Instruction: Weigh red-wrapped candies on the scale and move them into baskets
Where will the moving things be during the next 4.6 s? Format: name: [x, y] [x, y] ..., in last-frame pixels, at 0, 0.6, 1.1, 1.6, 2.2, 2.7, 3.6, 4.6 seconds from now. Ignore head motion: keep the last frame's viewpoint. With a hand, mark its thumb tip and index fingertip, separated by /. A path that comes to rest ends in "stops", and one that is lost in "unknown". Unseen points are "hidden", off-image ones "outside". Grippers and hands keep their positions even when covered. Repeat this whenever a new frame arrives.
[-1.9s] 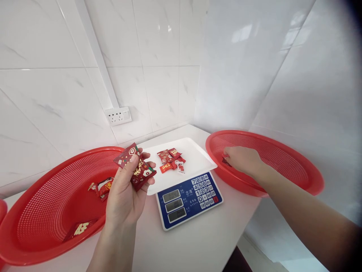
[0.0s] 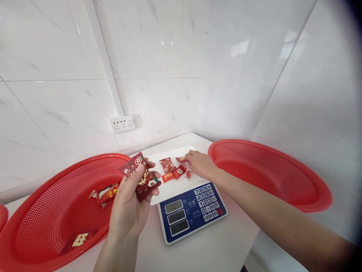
dark red patterned snack packet: [167, 165] [166, 163] [169, 157] [209, 151] [240, 161] [241, 165] [245, 178] [245, 178]
red candy with gold emblem: [182, 159] hidden hidden [192, 162] [192, 162] [193, 161] [190, 163] [190, 163]
orange-red candy with yellow lettering: [167, 177] [167, 177] [167, 177] [167, 177] [167, 177] [167, 177] [167, 178] [180, 174]
left hand: [144, 163]/[146, 161] [150, 165]/[150, 160] [147, 163]/[149, 160] [152, 165]/[153, 161] [148, 163]/[151, 160] [151, 162]/[152, 160] [145, 163]/[147, 160] [143, 164]/[146, 161]
right hand: [188, 160]/[186, 162] [164, 163]/[169, 161] [169, 160]/[168, 156] [201, 148]/[201, 149] [231, 161]/[241, 163] [196, 169]/[190, 166] [167, 178]/[161, 177] [186, 179]/[183, 170]

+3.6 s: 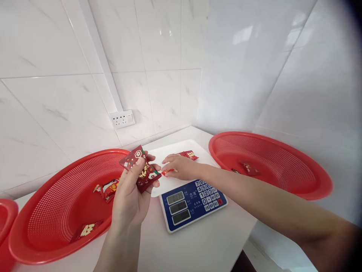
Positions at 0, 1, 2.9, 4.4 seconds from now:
dark red patterned snack packets: [141, 168] [139, 169] [156, 169] [140, 163]
red candy with gold emblem: [189, 155] [189, 155] [189, 155] [178, 152]
orange-red candy with yellow lettering: [168, 172] [180, 167] stops
left hand: [144, 156]/[146, 153] [142, 157]/[146, 154] [160, 165]/[160, 156] [149, 157]/[145, 150]
right hand: [168, 171]/[162, 170] [187, 172]/[184, 163] [200, 226]/[224, 234] [183, 158]/[176, 158]

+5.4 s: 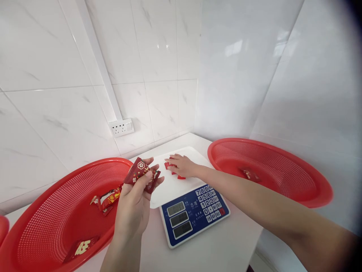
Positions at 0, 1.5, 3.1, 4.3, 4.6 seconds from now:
dark red patterned snack packets: [143, 175] outside [234, 245] [237, 247] [233, 246]
dark red patterned snack packet: [249, 175] [249, 175] [249, 175] [185, 152] [181, 166]
left hand: [151, 168]/[149, 161] outside unknown
right hand: [168, 166]/[165, 160] outside [233, 237]/[221, 238] [234, 233]/[221, 239] [232, 232]/[217, 234]

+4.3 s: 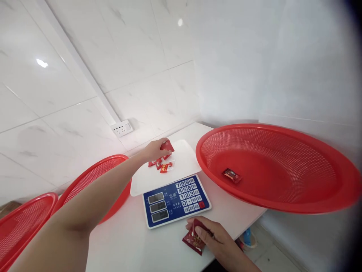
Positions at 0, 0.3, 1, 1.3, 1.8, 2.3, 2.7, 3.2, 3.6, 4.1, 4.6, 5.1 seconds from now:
small dark red and black candy: [232, 175] [232, 175] [232, 175] [232, 175] [232, 175] [232, 175] [232, 175] [232, 175] [232, 175] [232, 175] [234, 175] [192, 143]
dark red patterned snack packet: [167, 147] [164, 160] stops
small red candy: [154, 165] [154, 165] [154, 165] [154, 165] [154, 165] [154, 165] [154, 165] [154, 165] [154, 166] [177, 157] [183, 150] [188, 142]
left hand: [171, 151]/[169, 140] [164, 153]/[164, 148] [149, 169]/[158, 163] [155, 169]/[154, 159] [159, 166]/[157, 159] [146, 170]/[151, 161] [151, 162]/[151, 160] [145, 167]/[149, 166] [157, 170]/[157, 169] [178, 159]/[182, 162] [239, 175]/[239, 172] [196, 151]/[193, 148]
right hand: [194, 224]/[186, 227] [192, 223]/[185, 223] [191, 222]/[187, 219] [190, 222]/[187, 219] [189, 223]/[186, 220] [189, 222]/[186, 221] [191, 222]/[187, 221] [190, 223]/[186, 223] [191, 222]/[186, 220] [191, 222]/[186, 222] [195, 226]/[186, 224] [194, 224]/[187, 225]

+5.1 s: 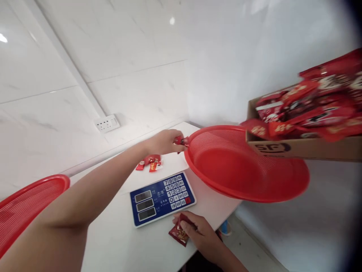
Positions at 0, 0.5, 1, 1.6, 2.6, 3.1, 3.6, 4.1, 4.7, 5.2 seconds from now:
dark red patterned snack packets: [181, 230] [177, 229] [186, 241] [175, 240] [169, 171] [161, 135] [170, 133] [162, 138] [162, 137] [159, 139]
small dark red and black candy: [181, 141] [142, 166] [142, 171] [142, 171] [142, 171] [142, 171] [142, 171] hidden hidden hidden
dark red patterned snack packet: [153, 159] [153, 159] [153, 159] [153, 159] [153, 159] [153, 159] [153, 159] [136, 156] [114, 153] hidden
orange-red candy with yellow lettering: [153, 167] [153, 167] [153, 167] [153, 167] [153, 167] [153, 167] [153, 167] [154, 165] [116, 152] hidden
small red candy: [178, 141] [139, 164] [137, 223] [171, 224] [176, 159] [170, 117] [183, 115] [173, 121] [172, 120] [170, 122]
left hand: [185, 149]/[182, 147] [144, 168]/[143, 161] [134, 232]/[136, 224] [167, 234]/[171, 218] [124, 173]/[125, 156] unknown
right hand: [180, 220]/[173, 222] [176, 219]/[173, 215] [178, 228]/[181, 230] [165, 228]/[168, 226] [169, 151]/[170, 157] [168, 113]/[167, 120] [181, 111]/[174, 119] [170, 115]/[167, 124] [170, 116]/[166, 123] [167, 117]/[165, 125]

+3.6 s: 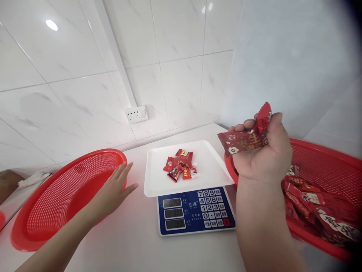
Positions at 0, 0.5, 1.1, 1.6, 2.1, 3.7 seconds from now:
dark red patterned snack packets: [241, 141] [233, 146] [233, 145] [228, 147] [232, 146] [227, 147]
dark red patterned snack packet: [183, 161] [168, 155] [149, 148] hidden hidden hidden
orange-red candy with yellow lettering: [187, 173] [186, 168] [150, 147] hidden hidden hidden
red candy with white circle: [170, 164] [170, 164] [170, 164] [170, 164] [182, 167] hidden
small red candy: [263, 117] [249, 123] [247, 122] [241, 125] [243, 125] [236, 127]
left hand: [137, 183]/[132, 162] [197, 174]/[192, 160] [155, 149]/[154, 146] [125, 172]/[122, 160] [195, 175]/[189, 149] [109, 181]/[109, 178]
right hand: [276, 111]/[258, 122] [263, 116]/[247, 128] [259, 116]/[246, 126] [254, 118]/[243, 128] [257, 119]/[247, 127] [251, 121]/[242, 126]

